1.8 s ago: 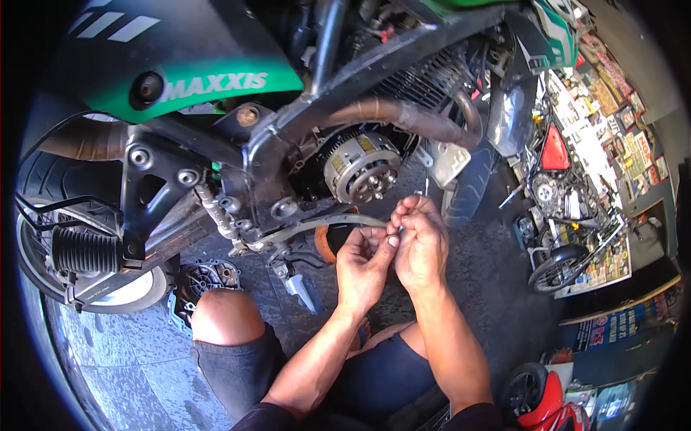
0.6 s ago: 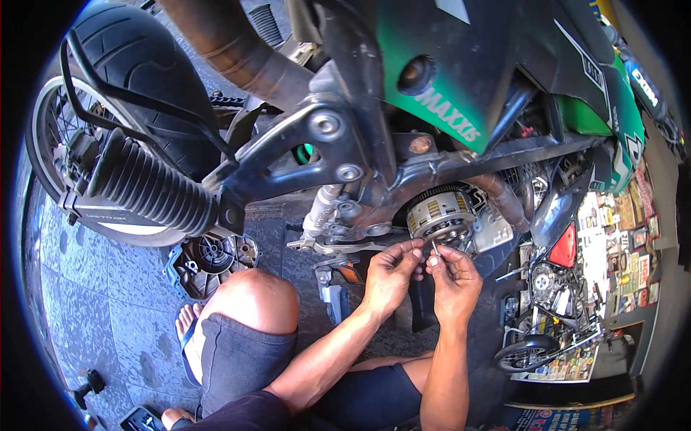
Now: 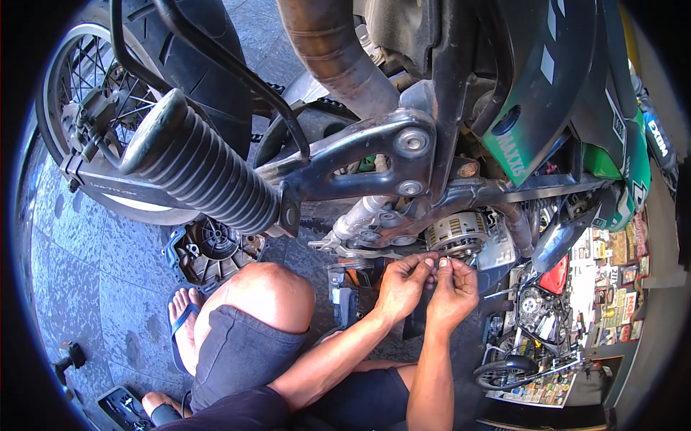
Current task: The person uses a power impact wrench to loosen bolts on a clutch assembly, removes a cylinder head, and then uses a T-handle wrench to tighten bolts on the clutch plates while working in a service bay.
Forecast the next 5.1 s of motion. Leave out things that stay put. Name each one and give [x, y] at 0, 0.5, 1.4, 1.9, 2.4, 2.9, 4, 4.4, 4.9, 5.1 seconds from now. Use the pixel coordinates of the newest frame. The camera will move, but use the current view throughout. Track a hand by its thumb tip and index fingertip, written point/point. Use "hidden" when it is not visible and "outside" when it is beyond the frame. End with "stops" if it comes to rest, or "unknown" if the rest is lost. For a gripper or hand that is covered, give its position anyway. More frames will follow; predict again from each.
steel T-handle socket wrench: hidden hidden hidden hidden outside outside [446, 385] [478, 345] [476, 336] [473, 331]
left hand: [430, 261]/[437, 257] [425, 262]/[434, 262] [412, 259]/[421, 264] [409, 257]/[419, 260] [442, 251]/[437, 250] [448, 276]/[441, 271] [458, 332]/[452, 334] [486, 319]/[482, 336] [481, 289]/[478, 308] [481, 287]/[479, 306]
right hand: [446, 261]/[449, 262] [451, 263]/[448, 263] [443, 256]/[434, 264] [443, 269]/[433, 279] [366, 411]/[363, 411] outside [441, 404]/[442, 399] [472, 392]/[480, 373] [477, 410]/[483, 391] [468, 403]/[472, 393]

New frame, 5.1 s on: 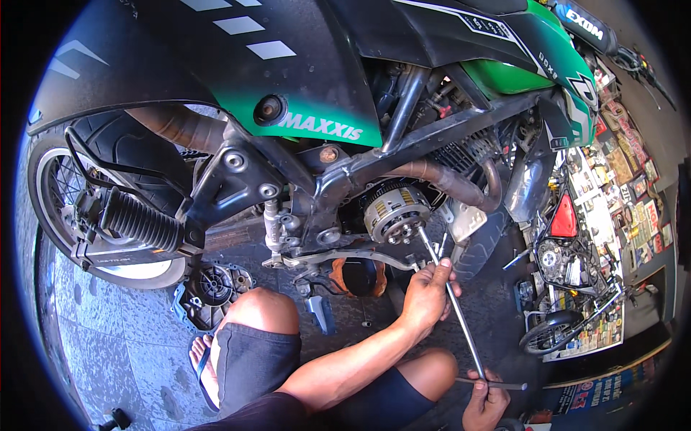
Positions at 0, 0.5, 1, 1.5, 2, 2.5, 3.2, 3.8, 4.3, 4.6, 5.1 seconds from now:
steel T-handle socket wrench: [456, 305] [452, 304] [456, 310] [458, 305] [461, 306] [456, 306] [458, 306] [455, 303] [444, 319] [438, 315] [427, 317]
left hand: [446, 259]/[453, 278] [480, 329]/[477, 355] [485, 343]/[483, 366] [486, 341]/[484, 365] [496, 356]/[491, 376] [493, 356]/[489, 375] [490, 352]/[485, 369] [486, 345]/[482, 363] [440, 289]/[449, 315] [429, 283]/[442, 308] [454, 360]/[457, 378]
right hand: [478, 382]/[482, 370] [494, 390]/[495, 372] [481, 387]/[471, 384] [482, 388]/[473, 385] [479, 400]/[470, 386] [490, 394]/[487, 383] [469, 405]/[465, 385] [467, 396]/[468, 385] [477, 389]/[469, 391] [473, 387]/[476, 387] [489, 401]/[486, 381]

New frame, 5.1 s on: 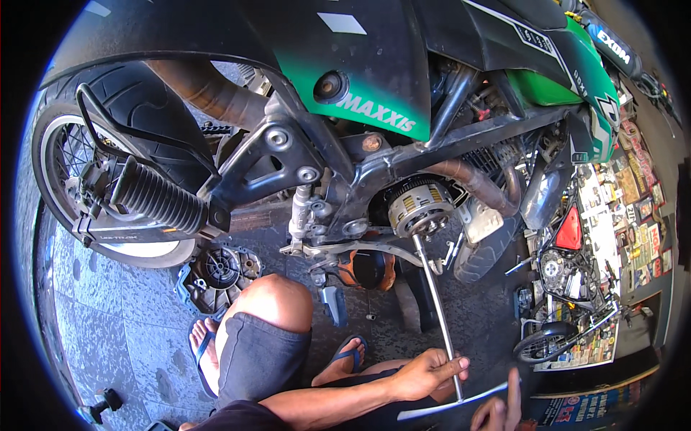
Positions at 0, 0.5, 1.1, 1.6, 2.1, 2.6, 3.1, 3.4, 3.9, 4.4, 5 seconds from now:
steel T-handle socket wrench: [442, 316] [441, 313] [441, 315] [449, 315] [443, 314] [441, 312] [463, 317] [467, 308] stops
left hand: [465, 360]/[465, 378] [466, 348]/[461, 369] [464, 336]/[460, 357] [474, 369]/[468, 387] [468, 353]/[463, 374] [466, 345]/[461, 366] [478, 345]/[472, 368] [485, 335]/[478, 358] [487, 337]/[484, 364] [495, 356]/[488, 375] [497, 343]/[493, 365]
right hand: [494, 402]/[492, 383] [467, 417]/[464, 396] [477, 407]/[470, 394] [449, 410]/[442, 401] [470, 411]/[475, 386] [458, 397]/[470, 380] [485, 388]/[460, 398] [492, 380]/[467, 387] [493, 382]/[468, 389] [452, 408]/[444, 396] [476, 397]/[475, 388]

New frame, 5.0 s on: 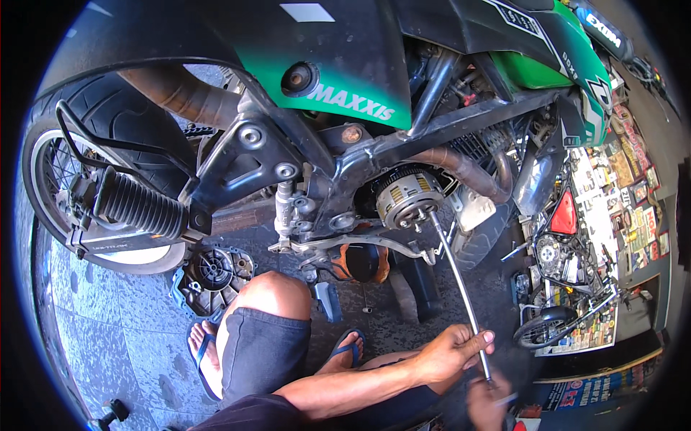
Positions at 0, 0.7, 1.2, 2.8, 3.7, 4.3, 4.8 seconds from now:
steel T-handle socket wrench: [463, 293] [462, 294] [451, 308] [443, 306] [446, 301] stops
left hand: [492, 332]/[490, 354] [485, 321]/[483, 343] [474, 335]/[473, 356] [474, 356]/[468, 374] [473, 345]/[475, 356] [469, 338]/[469, 354] [468, 331]/[465, 351]
right hand: [475, 386]/[473, 378] [503, 362]/[473, 385] [486, 382]/[467, 394] [452, 406]/[444, 395] [396, 413]/[390, 406] [488, 369]/[470, 369] [488, 368]/[462, 386]

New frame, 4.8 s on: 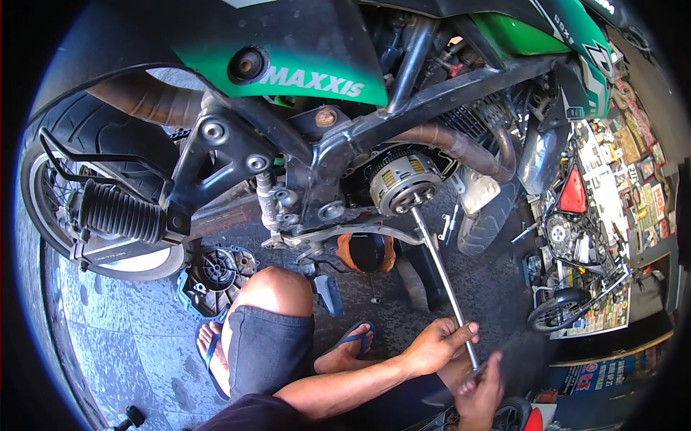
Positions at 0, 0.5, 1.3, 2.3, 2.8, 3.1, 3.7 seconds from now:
left hand: [476, 322]/[474, 343] [473, 320]/[471, 345] [486, 357]/[485, 373] [490, 346]/[498, 352] [487, 341]/[489, 357] [487, 327]/[487, 344] [426, 252]/[438, 271]
right hand: [498, 360]/[472, 379] [495, 367]/[471, 380] [441, 414]/[436, 407] [403, 412]/[399, 402] [503, 380]/[525, 341] [487, 370]/[482, 365] [504, 362]/[470, 369]

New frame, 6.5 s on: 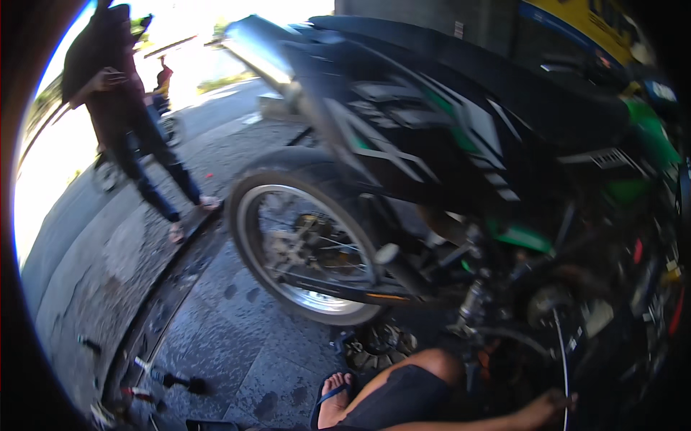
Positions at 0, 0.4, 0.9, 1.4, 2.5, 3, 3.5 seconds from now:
steel T-handle socket wrench: hidden [562, 384] [555, 386] [546, 386] [556, 389] stops

